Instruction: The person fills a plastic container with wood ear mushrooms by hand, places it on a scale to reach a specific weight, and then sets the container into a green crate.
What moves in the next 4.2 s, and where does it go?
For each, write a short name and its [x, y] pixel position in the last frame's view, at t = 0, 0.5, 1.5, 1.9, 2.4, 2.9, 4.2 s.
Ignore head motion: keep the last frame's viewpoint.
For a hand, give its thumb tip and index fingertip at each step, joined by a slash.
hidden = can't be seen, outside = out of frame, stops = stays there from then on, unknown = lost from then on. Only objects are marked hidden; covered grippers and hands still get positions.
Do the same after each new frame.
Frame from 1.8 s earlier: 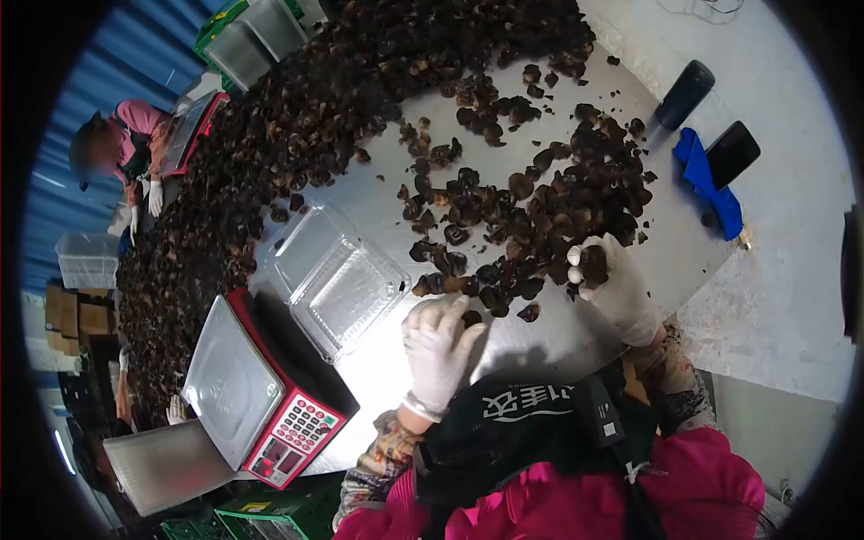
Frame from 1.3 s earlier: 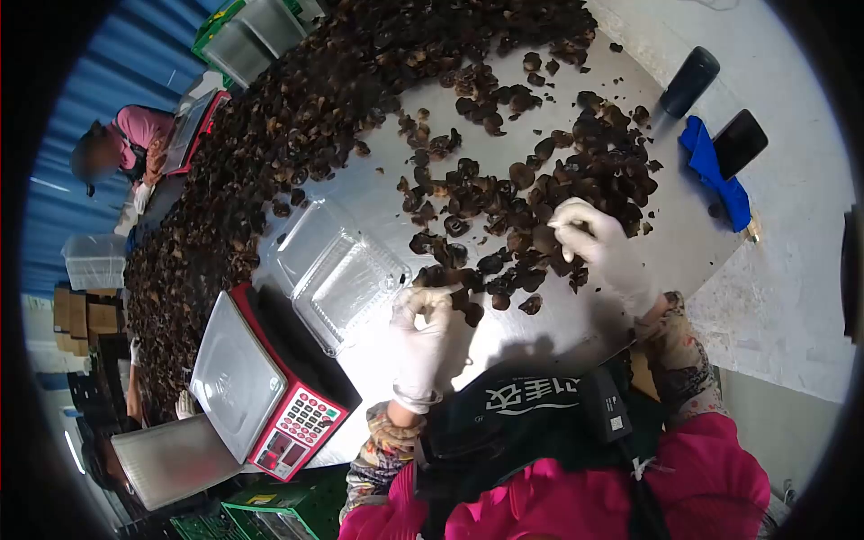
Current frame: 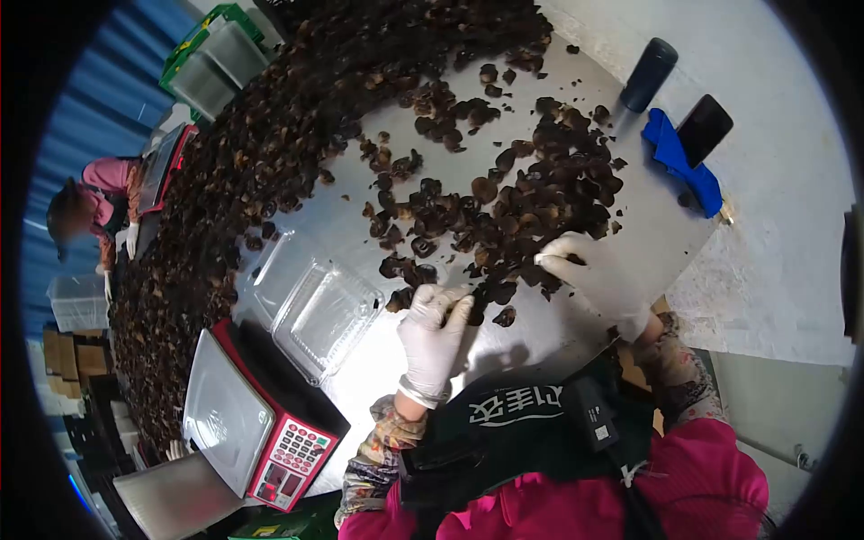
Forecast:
handful of wood ear mushrooms: [572, 261] [594, 263] [580, 253] [522, 285] [450, 321] [308, 313] [320, 299]
left hand: [465, 302]/[460, 293] [481, 296]/[481, 293] [427, 268]/[441, 266] [475, 251]/[474, 239] [439, 286]/[464, 280] [294, 307]/[299, 290] [496, 170]/[485, 161]
right hand: [547, 271]/[542, 266] [570, 263]/[567, 261] [564, 223]/[546, 223] [517, 227]/[523, 215] [458, 326]/[443, 302] [511, 205]/[498, 196] [523, 158]/[504, 148]

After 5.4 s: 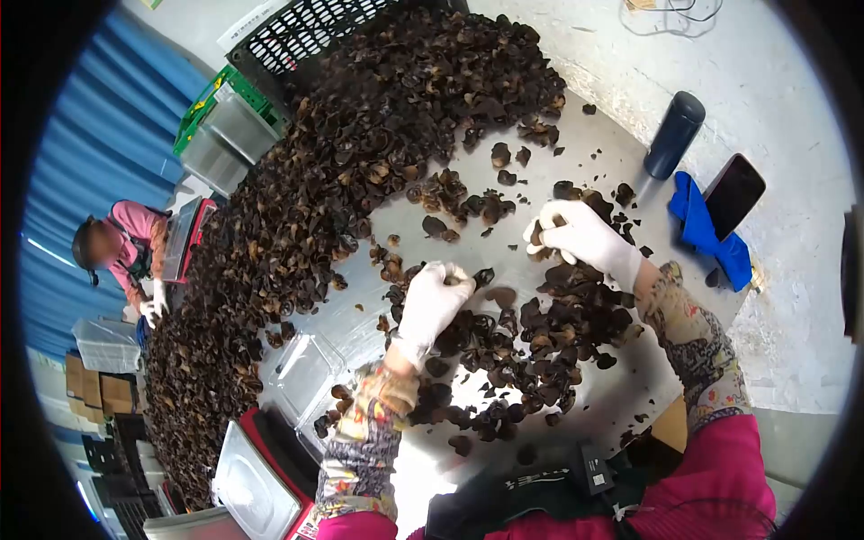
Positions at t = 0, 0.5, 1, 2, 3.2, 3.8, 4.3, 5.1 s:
handful of wood ear mushrooms: [545, 238] [532, 236] [518, 234] [326, 437] hidden hidden hidden hidden
handful of wood ear mushrooms: hidden hidden hidden hidden hidden hidden [483, 306] [478, 287]
left hand: [466, 281]/[462, 280] [398, 234]/[401, 224] [397, 246]/[405, 245] [317, 440]/[316, 439] [528, 329]/[527, 313] [490, 338]/[494, 330] [503, 309]/[498, 306] [495, 287]/[486, 276]
right hand: [544, 244]/[554, 241] [492, 220]/[491, 215] [511, 229]/[508, 232] [326, 431]/[314, 411] [596, 317]/[595, 297] [567, 347]/[568, 320] [592, 322]/[586, 305] [577, 309]/[575, 299]

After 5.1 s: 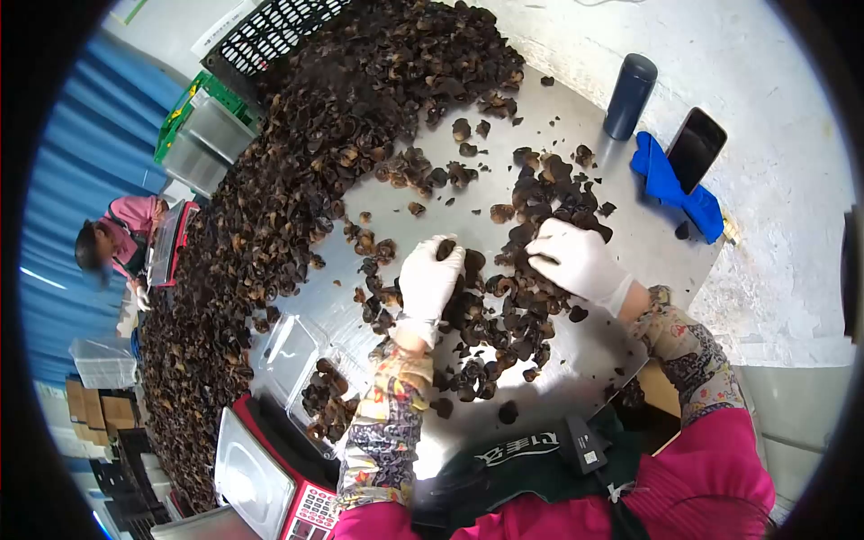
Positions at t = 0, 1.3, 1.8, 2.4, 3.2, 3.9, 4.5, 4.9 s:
handful of wood ear mushrooms: [445, 251] [336, 369] [328, 386] hidden hidden hidden hidden hidden
handful of wood ear mushrooms: hidden hidden hidden hidden [531, 249] [523, 208] [465, 190] [480, 199]
left hand: [458, 246]/[450, 239] [352, 364]/[354, 364] [347, 418]/[317, 407] [336, 424]/[310, 408] [543, 255]/[534, 240] [519, 203]/[521, 187] [453, 185]/[458, 178] [478, 172]/[485, 173]
right hand: [538, 260]/[536, 251] [547, 275]/[545, 270] [399, 329]/[396, 317] [469, 299]/[463, 276] [603, 246]/[604, 239] [590, 256]/[590, 237] [582, 197]/[580, 180] [616, 180]/[611, 181]

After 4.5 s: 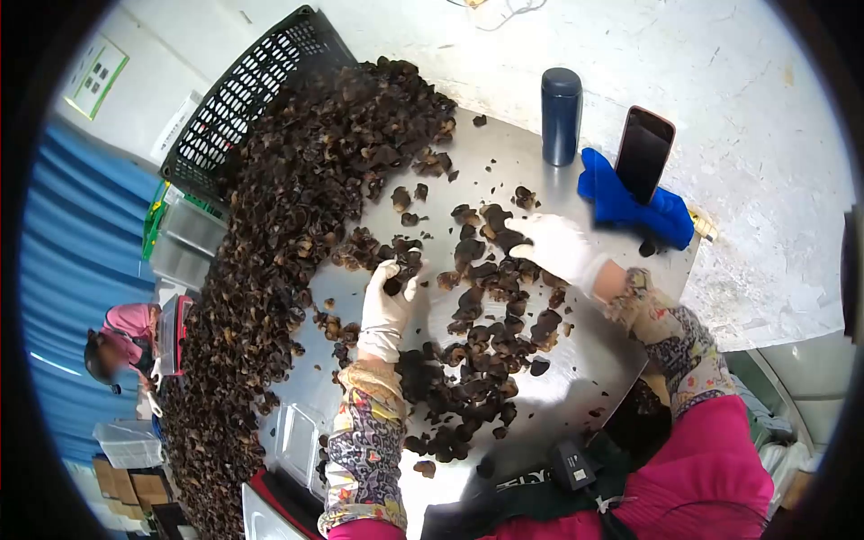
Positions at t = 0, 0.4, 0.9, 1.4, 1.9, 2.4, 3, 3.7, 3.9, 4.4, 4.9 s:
clear plastic clamshell container: [309, 452] [309, 452] [309, 452] [309, 452] [309, 452] [309, 452] [331, 460] [344, 468] [339, 474] outside outside
handful of wood ear mushrooms: [402, 270] [415, 279] [431, 257] [351, 342] [307, 448] [315, 484] hidden hidden hidden hidden hidden
left hand: [391, 267]/[396, 258] [409, 252]/[418, 248] [443, 252]/[442, 249] [366, 333]/[370, 330] [306, 434]/[311, 432] [307, 505]/[299, 494] [287, 503]/[292, 490] [347, 516]/[346, 502] [342, 518]/[337, 506] outside outside
right hand: [520, 249]/[517, 230] [555, 220]/[551, 220] [510, 213]/[510, 213] [490, 265]/[482, 263] [361, 378]/[368, 377] [317, 471]/[316, 460] [322, 442]/[330, 432] [367, 458]/[370, 454] [364, 464]/[363, 459] [281, 534]/[281, 518] [277, 525]/[290, 521]

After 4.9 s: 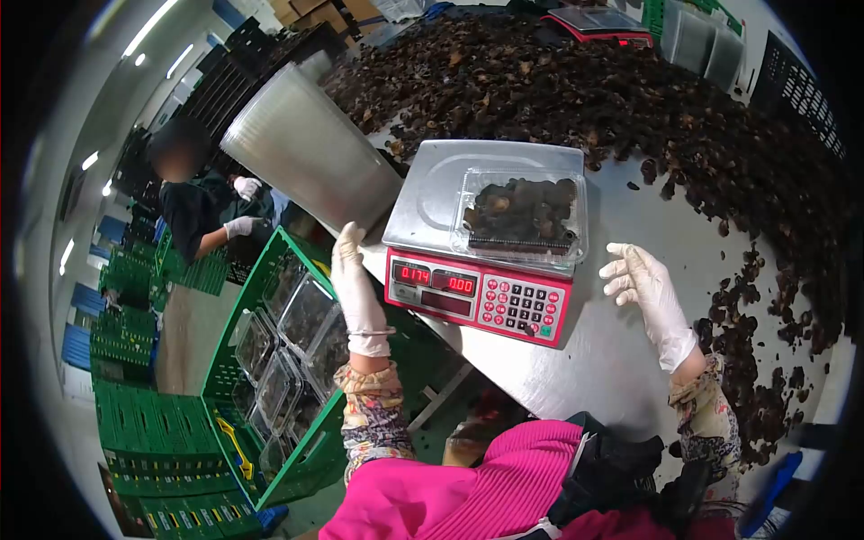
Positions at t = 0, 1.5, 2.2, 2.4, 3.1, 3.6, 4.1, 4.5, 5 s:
clear plastic clamshell container: [520, 216] [657, 322] [664, 320] [662, 324] [660, 322] [656, 302] [672, 295] stops
dark wood ear mushroom piece: hidden hidden hidden hidden hidden [800, 332] [807, 334] [777, 349] [771, 300]
left hand: [343, 238]/[354, 224] [617, 361]/[642, 314] [634, 333]/[638, 324] [638, 345]/[640, 337] [648, 317]/[644, 304] [616, 229]/[621, 196] [635, 229]/[633, 188] [648, 269]/[652, 238] [722, 301]/[732, 324]
right hand: [629, 246]/[609, 251] [668, 377]/[697, 336] [671, 369]/[699, 335] [666, 361]/[704, 337] [676, 355]/[699, 330] [798, 332]/[803, 337] [802, 345]/[801, 338] [780, 348]/[778, 348] [774, 316]/[768, 312]

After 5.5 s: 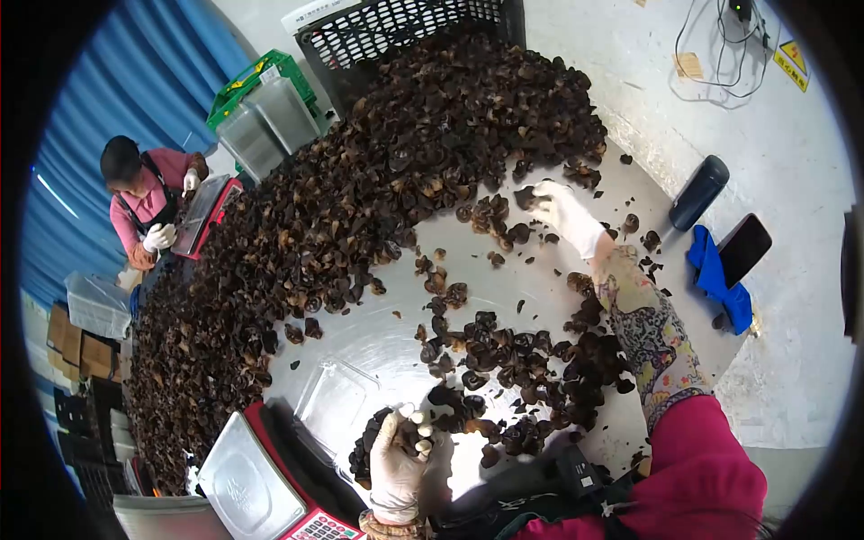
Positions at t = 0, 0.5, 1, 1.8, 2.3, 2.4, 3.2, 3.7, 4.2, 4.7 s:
clear plastic clamshell container: [362, 429] [362, 429] [362, 429] [362, 429] [362, 429] [362, 429] [362, 429] [362, 429] [377, 443] [392, 449]
handful of wood ear mushrooms: [527, 198] [527, 224] [567, 166] [549, 176] [520, 204] [535, 197] [448, 233] [406, 384] hidden hidden
left hand: [391, 418]/[409, 413] [382, 425]/[398, 418] [411, 470]/[383, 441] [401, 466]/[368, 443] [398, 466]/[371, 444] [399, 467]/[371, 444] [393, 468]/[362, 446] [367, 476]/[326, 463] [290, 478]/[295, 454] [349, 504]/[343, 486]
right hand: [533, 187]/[528, 193] [521, 232]/[525, 228] [568, 146]/[554, 152] [533, 177]/[531, 180] [513, 191]/[505, 195] [532, 180]/[517, 183] [441, 242]/[442, 239] [398, 389]/[402, 387] [428, 419]/[433, 421] [445, 433]/[448, 434]

